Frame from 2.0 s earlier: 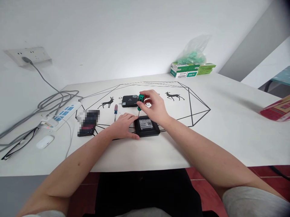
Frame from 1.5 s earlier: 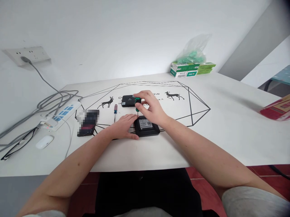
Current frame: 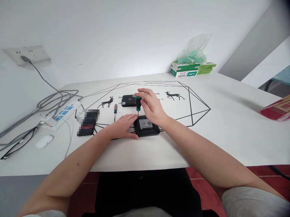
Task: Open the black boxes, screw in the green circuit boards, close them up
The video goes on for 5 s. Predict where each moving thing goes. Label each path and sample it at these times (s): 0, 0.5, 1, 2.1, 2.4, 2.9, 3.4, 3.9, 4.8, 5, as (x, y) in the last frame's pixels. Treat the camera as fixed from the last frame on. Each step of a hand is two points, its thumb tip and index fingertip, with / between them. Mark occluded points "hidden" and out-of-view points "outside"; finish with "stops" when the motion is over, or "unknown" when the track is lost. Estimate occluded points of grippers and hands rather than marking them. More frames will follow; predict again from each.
right hand: (142, 100)/(134, 96) (135, 105)/(139, 98) (142, 103)/(133, 95) (136, 104)/(135, 94) (138, 103)/(138, 92) (139, 103)/(138, 92) (139, 102)/(136, 92) (138, 103)/(137, 90) (140, 103)/(135, 92) (136, 104)/(134, 94)

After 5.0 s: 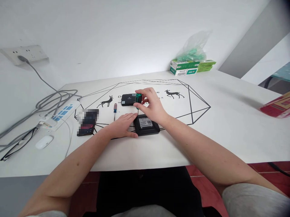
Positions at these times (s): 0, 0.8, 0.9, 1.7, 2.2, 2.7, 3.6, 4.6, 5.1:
right hand: (136, 103)/(133, 93) (140, 102)/(134, 91) (141, 101)/(133, 91) (139, 101)/(138, 90) (142, 102)/(134, 92) (141, 102)/(134, 95) (139, 102)/(139, 90) (142, 100)/(134, 92) (140, 102)/(134, 93)

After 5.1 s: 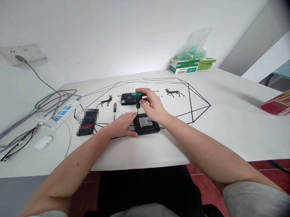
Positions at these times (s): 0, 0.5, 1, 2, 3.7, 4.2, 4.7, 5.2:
green and black screwdriver: (138, 101) (139, 100) (139, 99) (144, 99) (139, 102) (135, 105) stops
black box with large white label: (147, 124) (147, 124) (147, 124) (146, 124) (143, 119) stops
left hand: (140, 137)/(139, 114) (140, 137)/(139, 114) (140, 136)/(138, 114) (141, 137)/(141, 115) (140, 130)/(139, 109) stops
right hand: (140, 101)/(134, 92) (137, 102)/(136, 89) (138, 100)/(139, 88) (140, 99)/(142, 88) (136, 104)/(136, 94) (133, 107)/(132, 97) (141, 106)/(129, 99) (136, 105)/(134, 100)

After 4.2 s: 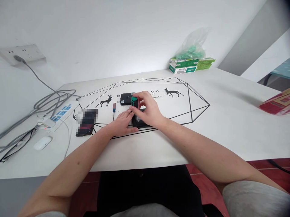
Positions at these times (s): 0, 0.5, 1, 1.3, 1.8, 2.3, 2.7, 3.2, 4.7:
right hand: (132, 107)/(131, 97) (141, 106)/(128, 99) (135, 105)/(133, 100) (132, 106)/(137, 99) (142, 101)/(132, 99) (131, 106)/(135, 99) (140, 104)/(132, 98) (144, 103)/(134, 101) (135, 105)/(134, 101)

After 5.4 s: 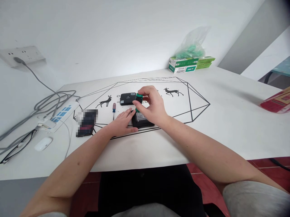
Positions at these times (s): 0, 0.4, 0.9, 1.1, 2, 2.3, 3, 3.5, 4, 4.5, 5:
right hand: (135, 102)/(138, 96) (133, 105)/(134, 99) (132, 106)/(130, 98) (134, 105)/(131, 97) (139, 105)/(129, 97) (132, 107)/(129, 99) (138, 105)/(130, 95) (138, 106)/(131, 95) (137, 105)/(131, 95) (133, 106)/(130, 96) (134, 104)/(133, 95)

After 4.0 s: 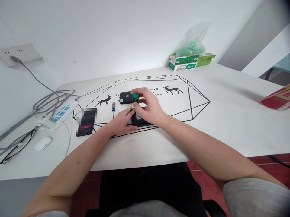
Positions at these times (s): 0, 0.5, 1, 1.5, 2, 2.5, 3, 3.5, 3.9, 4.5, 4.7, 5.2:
green and black screwdriver: (136, 102) (135, 103) (136, 101) (135, 103) (136, 102) (135, 103) (134, 104) (135, 102) (136, 101) (141, 95) (145, 92) (155, 98)
left hand: (139, 128)/(137, 111) (139, 128)/(138, 109) (138, 128)/(137, 110) (139, 128)/(138, 109) (139, 128)/(137, 110) (139, 128)/(138, 110) (139, 128)/(138, 109) (139, 128)/(137, 110) (139, 129)/(137, 111) (122, 108)/(123, 109) (115, 105)/(116, 104) (113, 103)/(111, 109)
right hand: (136, 103)/(130, 93) (133, 104)/(129, 95) (133, 103)/(132, 93) (132, 105)/(130, 96) (133, 103)/(132, 94) (133, 104)/(130, 96) (130, 106)/(128, 96) (133, 105)/(131, 94) (133, 103)/(133, 92) (137, 95)/(141, 84) (141, 91)/(145, 81) (154, 101)/(153, 97)

